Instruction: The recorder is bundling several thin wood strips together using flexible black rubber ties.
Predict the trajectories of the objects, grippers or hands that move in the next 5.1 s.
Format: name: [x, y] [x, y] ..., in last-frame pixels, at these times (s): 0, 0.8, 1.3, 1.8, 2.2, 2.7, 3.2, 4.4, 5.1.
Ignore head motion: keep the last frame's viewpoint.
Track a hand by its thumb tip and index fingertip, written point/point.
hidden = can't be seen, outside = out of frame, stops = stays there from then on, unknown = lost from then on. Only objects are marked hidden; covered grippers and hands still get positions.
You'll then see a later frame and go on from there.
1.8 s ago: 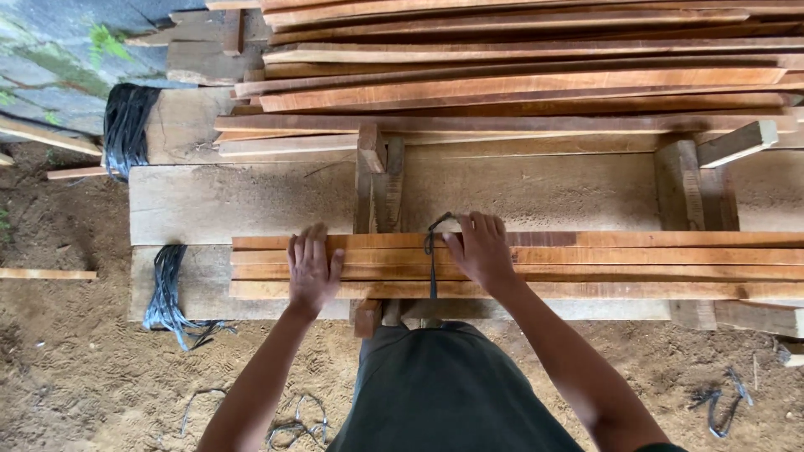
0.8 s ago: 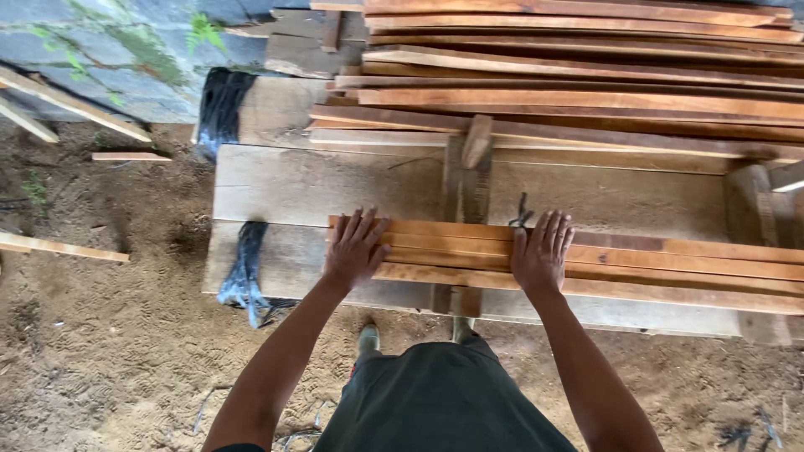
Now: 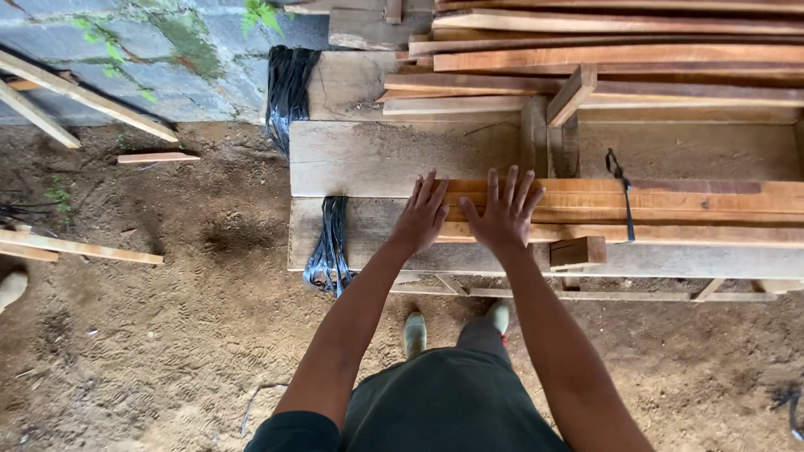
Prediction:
bundle of thin wood strips: [672, 211] [672, 212] [672, 213] [678, 214] [716, 214] [716, 214] [716, 214] [716, 214] [702, 210]
black rubber tie: hidden hidden hidden [329, 234] [421, 240] [579, 251] [674, 249] [795, 166] outside
left hand: [447, 206]/[449, 177] [342, 224]/[336, 223] [330, 233]/[327, 239] [330, 222]/[340, 230] [414, 240]/[418, 251] [543, 238]/[540, 240] [597, 240]/[599, 244] [733, 152]/[729, 153] [779, 183]/[751, 173]
right hand: [465, 197]/[496, 169] [467, 199]/[492, 176] [468, 200]/[491, 177] [466, 204]/[492, 178] [461, 243]/[449, 228] [625, 270]/[620, 270] [785, 266]/[775, 259] outside/[799, 170] outside

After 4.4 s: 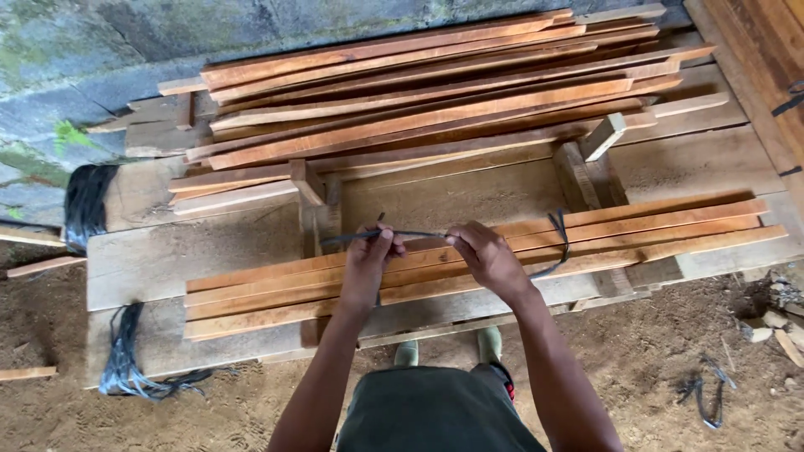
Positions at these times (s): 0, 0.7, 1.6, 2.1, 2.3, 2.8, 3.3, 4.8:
black rubber tie: [442, 235] [615, 223] [615, 213] [590, 207] [581, 212] [544, 217] [603, 230] [648, 230]
left hand: [386, 230]/[389, 230] [500, 231]/[487, 221] [512, 281]/[524, 227] [536, 276]/[550, 265] [546, 297]/[551, 292] [550, 270]/[544, 269] [542, 290]/[557, 273] [609, 272]/[605, 269]
right hand: [453, 239]/[446, 237] [572, 202]/[576, 205] [563, 205]/[568, 211] [537, 204]/[538, 205] [534, 207]/[536, 211] [534, 215]/[535, 222] [554, 217]/[557, 221] [665, 210]/[648, 199]

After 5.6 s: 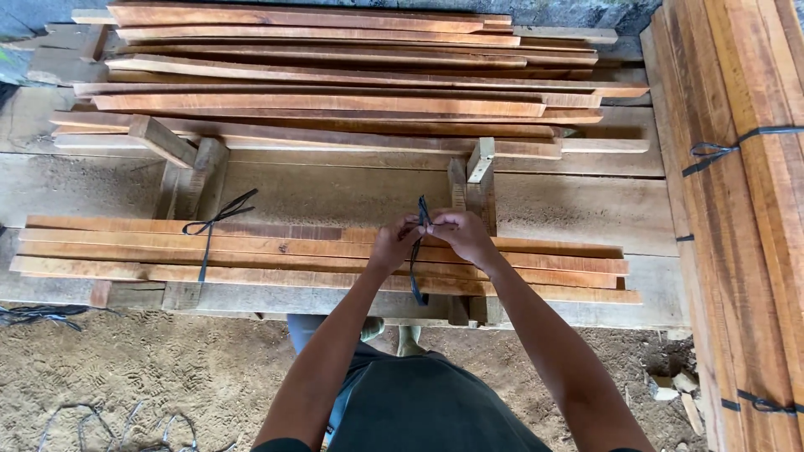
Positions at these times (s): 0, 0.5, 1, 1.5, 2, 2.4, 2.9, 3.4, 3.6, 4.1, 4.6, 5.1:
black rubber tie: [418, 245] [421, 235] [417, 240] [429, 230] [425, 222] [421, 224] [426, 230] [433, 224] [428, 245] [428, 244] [421, 237] [429, 227]
left hand: [420, 226]/[420, 221] [424, 228]/[421, 225] [428, 225]/[426, 222] [428, 232]/[426, 220] [422, 225]/[427, 230] [426, 194]/[429, 190] [442, 190]/[437, 169] [431, 226]/[434, 238] [424, 225]/[429, 235] [419, 215]/[432, 232] [418, 209]/[431, 217] [427, 215]/[432, 215]
right hand: [428, 227]/[429, 223] [435, 218]/[440, 214] [427, 227]/[426, 222] [444, 207]/[444, 215] [444, 209]/[442, 202] [429, 225]/[430, 220] [424, 217]/[427, 222] [440, 197]/[440, 206] [436, 233]/[440, 235] [443, 225]/[433, 217] [439, 226]/[436, 223] [434, 213]/[436, 212]

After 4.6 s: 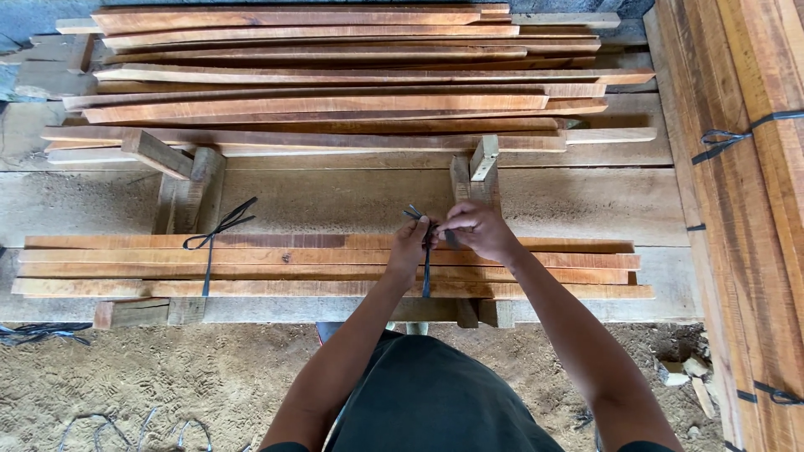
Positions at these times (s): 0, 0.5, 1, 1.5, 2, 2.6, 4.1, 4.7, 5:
black rubber tie: [428, 246] [436, 235] [435, 231] [428, 235] [436, 244] [428, 245] [418, 261] stops
left hand: [423, 217]/[437, 224] [433, 223]/[438, 222] [432, 220]/[430, 239] [412, 221]/[414, 232] [430, 213]/[442, 224] [420, 250]/[431, 258] [410, 257]/[421, 268] stops
right hand: [447, 234]/[444, 232] [441, 221]/[442, 220] [442, 212]/[446, 218] [439, 203]/[442, 207] [443, 190]/[441, 201] [423, 185]/[427, 201] [396, 204]/[402, 220] stops

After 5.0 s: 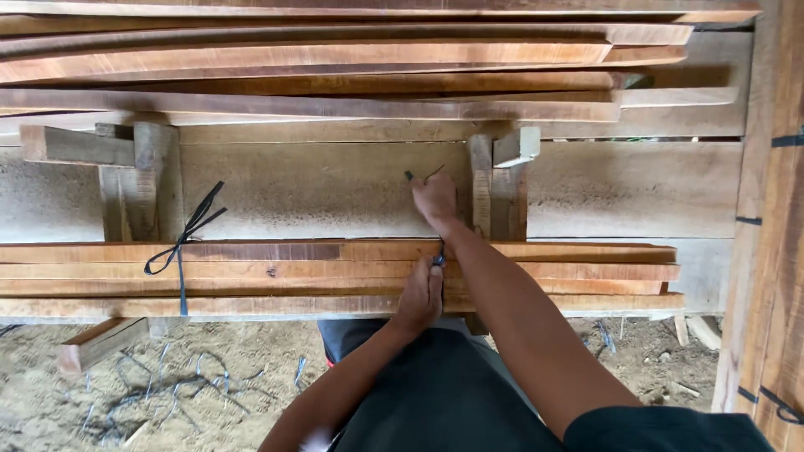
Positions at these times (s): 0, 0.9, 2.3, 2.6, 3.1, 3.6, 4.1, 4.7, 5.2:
black rubber tie: [438, 259] [442, 263] [449, 259] [448, 254] [448, 266] [447, 261] [446, 256] [455, 251] [458, 259]
left hand: [436, 270]/[445, 275] [445, 276]/[448, 279] [442, 235]/[440, 252] [436, 202]/[439, 218] [433, 200]/[437, 212] [441, 233]/[431, 252] [443, 222]/[443, 237] [454, 227]/[454, 236] [455, 241]/[455, 222]
right hand: [416, 190]/[421, 206] [418, 188]/[425, 206] [466, 178]/[470, 200] [484, 229]/[488, 240] [467, 275]/[450, 246] [459, 273]/[448, 253] [461, 278]/[448, 255] [494, 259]/[475, 238] [482, 251]/[471, 202]

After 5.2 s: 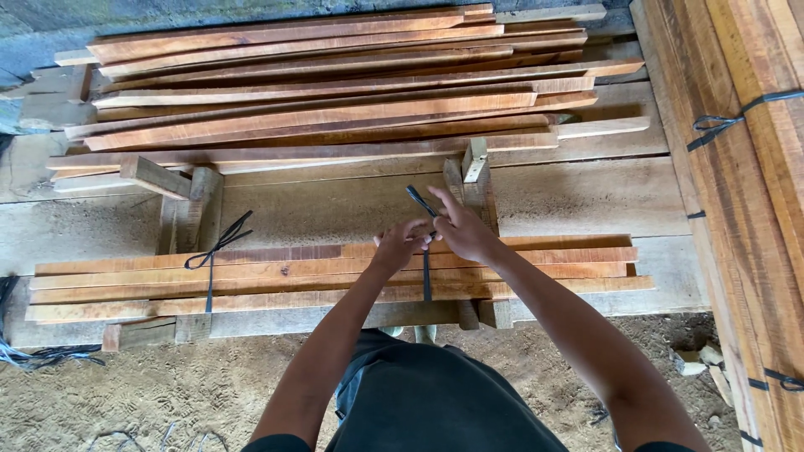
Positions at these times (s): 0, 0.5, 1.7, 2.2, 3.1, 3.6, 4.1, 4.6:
left hand: [427, 235]/[428, 223] [429, 234]/[426, 235] [420, 237]/[410, 234] [426, 248]/[409, 236] [417, 239]/[403, 220] [417, 236]/[403, 228] [417, 241]/[418, 236] [422, 240]/[416, 236]
right hand: [437, 220]/[426, 184] [416, 187]/[425, 159] [431, 242]/[429, 236] [430, 244]/[430, 242] [421, 238]/[422, 239] [425, 233]/[429, 238] [429, 230]/[432, 235] [422, 229]/[427, 233]

